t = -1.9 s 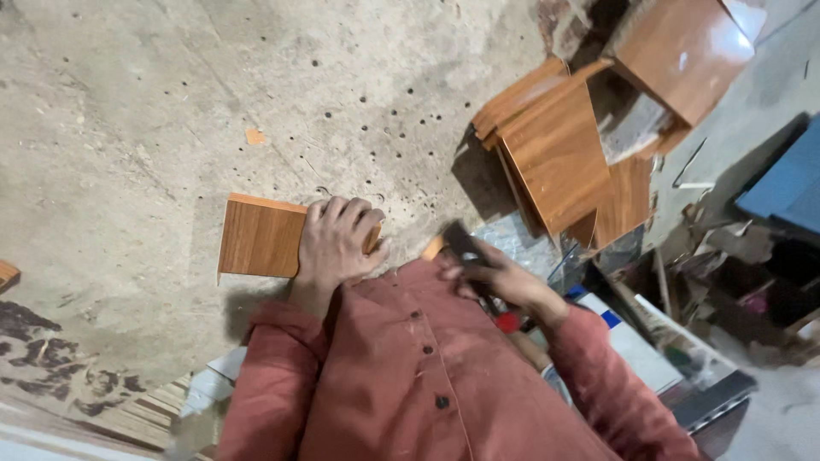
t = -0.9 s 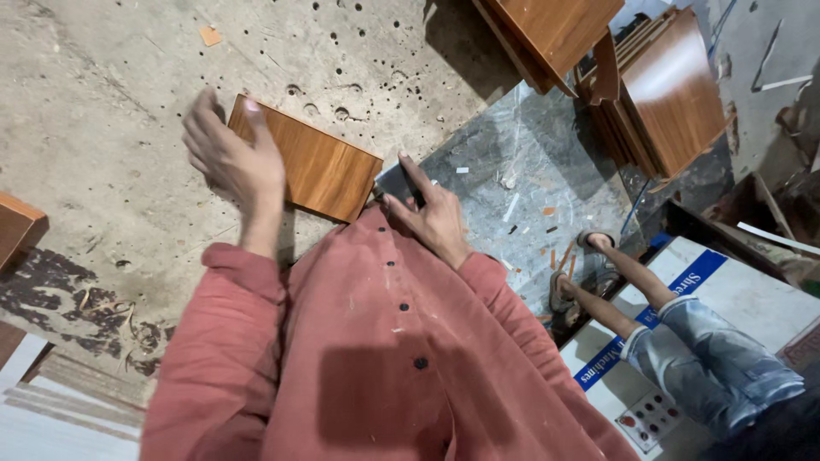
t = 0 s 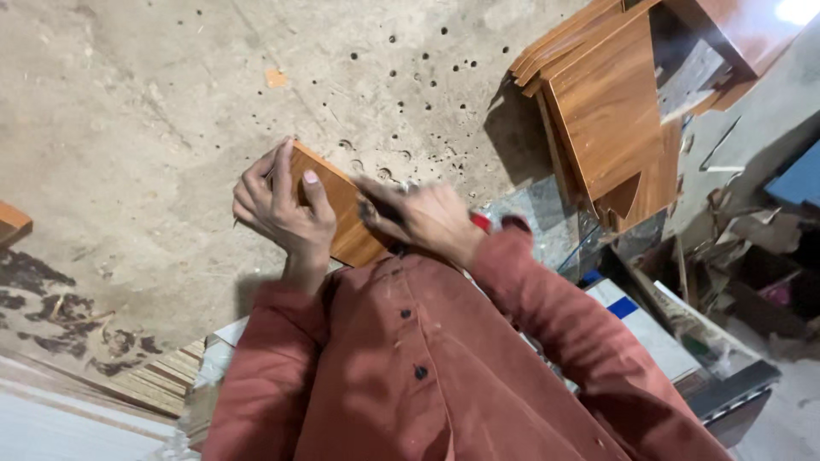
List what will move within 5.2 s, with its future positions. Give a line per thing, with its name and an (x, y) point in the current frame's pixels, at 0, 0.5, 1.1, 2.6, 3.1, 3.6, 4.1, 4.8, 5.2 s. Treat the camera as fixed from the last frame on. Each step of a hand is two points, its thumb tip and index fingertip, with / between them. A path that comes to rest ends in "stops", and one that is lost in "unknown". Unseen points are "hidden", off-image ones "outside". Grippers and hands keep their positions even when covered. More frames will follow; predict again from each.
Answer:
flat metal blade with red end: (407, 209) (384, 232) (400, 181) (510, 162) (490, 270) (383, 271) (384, 267) (491, 280) (395, 273)
small wood-grain panel: (323, 205) (324, 238) (341, 210) (331, 212) (323, 235) (305, 213) (299, 218) (307, 229) (307, 229)
left hand: (312, 167)/(290, 139) (356, 194)/(357, 170) (336, 188)/(251, 188) (403, 180)/(285, 163) (336, 198)/(359, 170) (355, 170)/(332, 142) (352, 176)/(334, 150) (204, 262)/(187, 264) (177, 384)/(174, 401)
right hand: (368, 223)/(362, 175) (357, 240)/(371, 188) (381, 193)/(389, 141) (502, 92)/(468, 62) (494, 248)/(466, 237) (379, 259)/(382, 232) (370, 246)/(370, 232) (488, 246)/(476, 257) (376, 279)/(399, 235)

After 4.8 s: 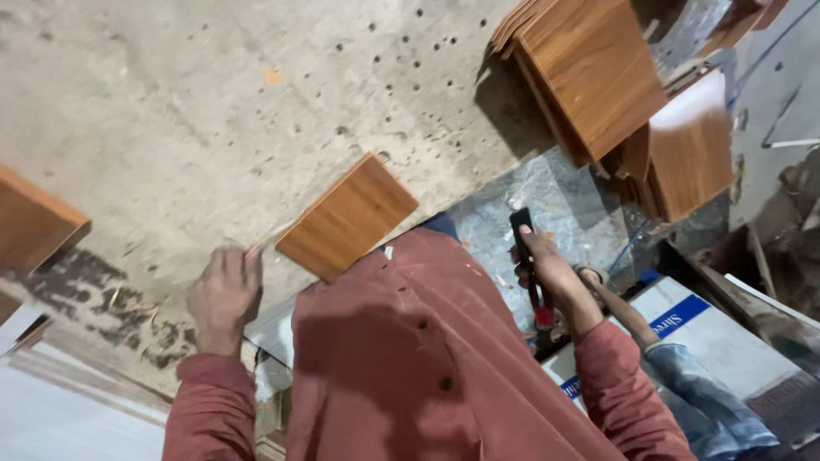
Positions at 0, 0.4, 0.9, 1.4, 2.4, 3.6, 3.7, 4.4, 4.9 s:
flat metal blade with red end: (530, 266) (428, 254) (417, 237) (413, 201) (430, 222) (436, 211) (435, 210) (379, 91) (578, 186)
small wood-grain panel: (347, 216) (347, 216) (343, 226) (329, 220) (320, 207) (322, 208) (323, 212) (283, 230) (157, 168)
left hand: (254, 252)/(240, 255) (235, 369)/(233, 385) (363, 175)/(343, 159) (355, 175)/(349, 156) (381, 217)/(388, 203) (269, 211)/(242, 210) (265, 216)/(230, 225) (304, 188)/(240, 174) (299, 109)/(174, 61)
right hand: (524, 230)/(513, 244) (409, 261)/(429, 217) (396, 240)/(423, 197) (374, 205)/(373, 156) (401, 220)/(416, 170) (408, 225)/(397, 177) (409, 228)/(394, 178) (358, 111)/(360, 39) (548, 173)/(579, 153)

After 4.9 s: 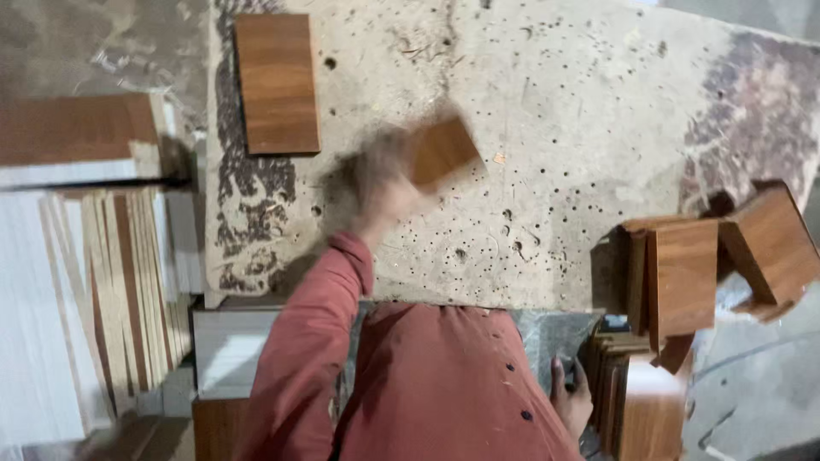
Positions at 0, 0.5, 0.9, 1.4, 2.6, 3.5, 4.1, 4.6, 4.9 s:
flat metal blade with red end: (568, 378) (512, 389) (486, 398) (441, 412) (451, 359) (450, 317) (493, 409) (445, 336) (454, 323)
small wood-grain panel: (429, 156) (282, 9) (301, 105) stops
small wood-grain panel: (685, 278) (685, 278) (685, 278) (626, 307) (447, 225) (445, 227) (439, 252) (439, 268) (435, 270)
left hand: (446, 194)/(419, 119) (384, 76)/(326, 31) (513, 153)/(512, 122) (634, 236)/(612, 227) (484, 260)/(491, 260) (481, 235)/(491, 235) (451, 289)/(485, 237) (464, 283)/(461, 280) (467, 252)/(469, 233)
right hand: (554, 353)/(575, 355) (495, 366)/(516, 364) (481, 380)/(494, 385) (447, 397)/(449, 402) (467, 348)/(468, 327) (450, 297)/(445, 293) (501, 379)/(512, 372) (428, 331)/(466, 313) (442, 314)/(478, 302)

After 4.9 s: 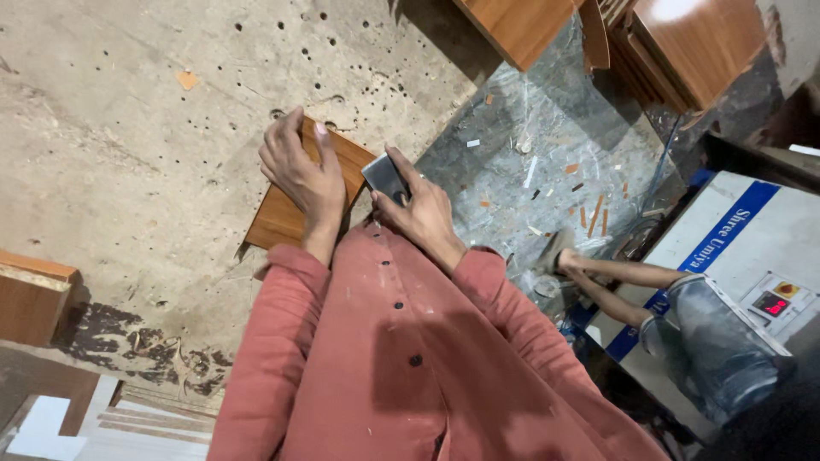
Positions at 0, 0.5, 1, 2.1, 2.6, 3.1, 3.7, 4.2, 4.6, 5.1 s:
flat metal blade with red end: (395, 187) (409, 171) (388, 170) (364, 139) (266, 110) (323, 189) (499, 200) (397, 206) (387, 209) (389, 204)
small wood-grain panel: (307, 192) (306, 185) (289, 184) (320, 210) (322, 193) (305, 201) (286, 194) (286, 201) (294, 205) (296, 213)
left hand: (323, 126)/(302, 110) (324, 123)/(306, 116) (361, 142)/(324, 110) (385, 225)/(414, 211) (364, 222)/(358, 217) (322, 290)/(300, 265) (359, 228)/(356, 146) (355, 228)/(348, 160) (347, 225)/(348, 164) (352, 227)/(349, 167)
right hand: (375, 196)/(393, 143) (380, 183)/(375, 136) (365, 182)/(357, 128) (338, 173)/(294, 159) (247, 152)/(204, 70) (328, 230)/(292, 148) (520, 150)/(477, 147) (409, 225)/(401, 202) (387, 208)/(387, 198) (377, 197)/(373, 199)

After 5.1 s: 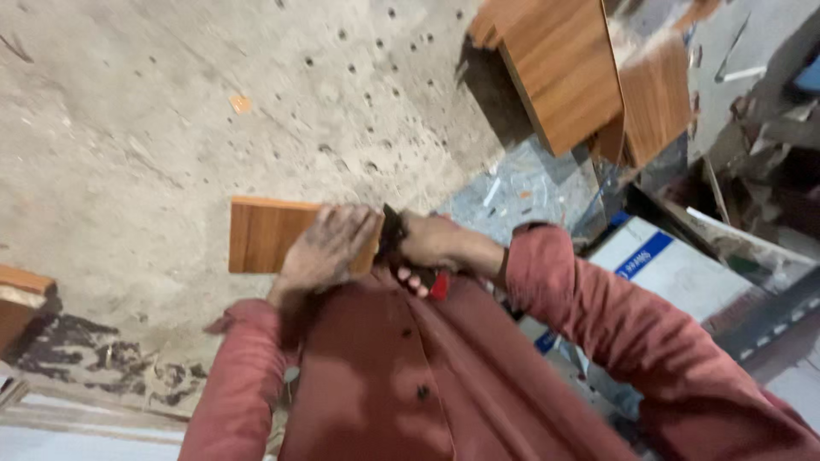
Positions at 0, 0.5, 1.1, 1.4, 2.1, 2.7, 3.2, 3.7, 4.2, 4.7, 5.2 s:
flat metal blade with red end: (410, 254) (444, 250) (455, 265) (392, 242) (373, 207) (356, 219) (353, 172) (392, 159) (256, 111) (482, 169) (528, 173)
small wood-grain panel: (301, 238) (285, 219) (281, 202) (288, 205) (295, 214) (285, 233) (293, 226) (328, 226) (335, 234) (304, 217) outside
short orange edge-banding offcut: hidden (399, 257) (275, 217) (214, 198) (18, 110) stops
left hand: (358, 261)/(372, 205) (370, 276)/(381, 217) (387, 192)/(379, 188) (207, 182)/(208, 165) (252, 178)/(235, 154) (326, 189)/(321, 171) (316, 171)/(302, 160) (378, 216)/(381, 204) (350, 199)/(342, 199) (371, 180)/(276, 165) outside
right hand: (402, 246)/(392, 242) (441, 268)/(441, 231) (434, 267)/(460, 229) (376, 253)/(389, 205) (345, 219)/(325, 169) (339, 235)/(339, 182) (334, 188)/(331, 131) (363, 189)/(317, 160) (252, 160)/(191, 73) (467, 178)/(484, 142) (506, 177)/(531, 146)

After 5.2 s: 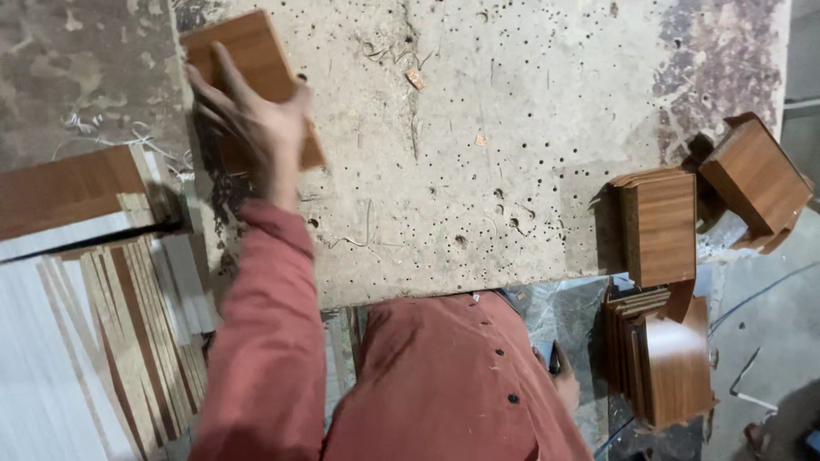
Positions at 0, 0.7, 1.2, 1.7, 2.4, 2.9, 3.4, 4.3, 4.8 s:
flat metal blade with red end: (551, 360) (517, 360) (478, 386) (502, 382) (541, 336) (561, 269) (598, 258) (443, 323) (456, 325)
small wood-grain panel: (246, 77) (326, 132) stops
small wood-grain panel: (665, 230) (665, 230) (603, 248) (576, 236) (530, 255) (499, 309) (392, 261) (387, 257) (394, 243)
small wood-grain panel: hidden hidden hidden (577, 245) (533, 220) (532, 202) (541, 203) (537, 213) (537, 213)
small wood-grain panel: hidden hidden hidden (620, 263) (603, 255) (615, 241) (566, 249) (568, 257) (568, 257)
right hand: (534, 351)/(559, 342) (507, 351)/(526, 351) (472, 374)/(485, 374) (497, 370)/(508, 370) (519, 329)/(550, 297) (532, 245)/(579, 215) (582, 253)/(616, 248) (436, 320)/(451, 311) (444, 309)/(436, 313)

